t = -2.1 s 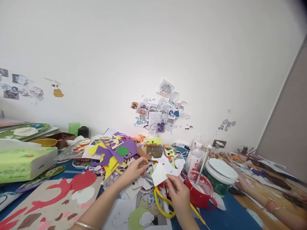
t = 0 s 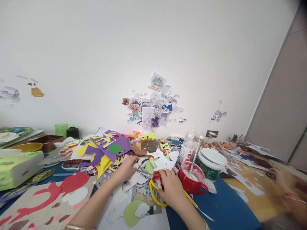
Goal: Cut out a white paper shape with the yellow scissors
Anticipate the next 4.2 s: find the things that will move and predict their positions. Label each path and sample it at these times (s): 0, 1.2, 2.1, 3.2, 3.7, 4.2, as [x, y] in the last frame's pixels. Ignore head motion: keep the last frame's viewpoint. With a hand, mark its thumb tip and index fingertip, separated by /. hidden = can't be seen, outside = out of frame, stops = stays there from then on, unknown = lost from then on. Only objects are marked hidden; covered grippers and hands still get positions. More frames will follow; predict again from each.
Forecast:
yellow and red handled scissors: [154, 185] hidden [152, 159] [169, 155] [146, 167] [151, 164]
irregular white paper scrap: hidden hidden [142, 158] [140, 155] [127, 142] [134, 144]
left hand: [134, 168]/[139, 163] [128, 166]/[132, 167] [145, 158]/[140, 163] [137, 154]/[132, 157] [128, 145]/[126, 146] [130, 146]/[129, 148]

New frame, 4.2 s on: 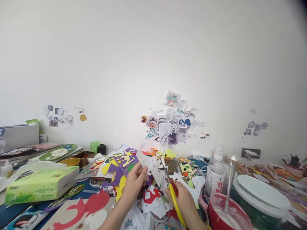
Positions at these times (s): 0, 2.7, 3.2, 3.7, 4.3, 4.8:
yellow and red handled scissors: [172, 191] hidden hidden [168, 196] stops
left hand: [148, 166]/[148, 169] [154, 169]/[149, 176] [158, 175]/[154, 181] [157, 173]/[152, 181] [157, 175]/[151, 185] [157, 173]/[151, 182]

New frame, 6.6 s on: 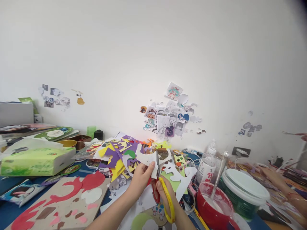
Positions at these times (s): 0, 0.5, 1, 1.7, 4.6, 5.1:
left hand: [157, 161]/[154, 172] [156, 158]/[154, 170] [154, 158]/[149, 166] [155, 158]/[148, 166] [155, 161]/[152, 171] [154, 161]/[148, 170]

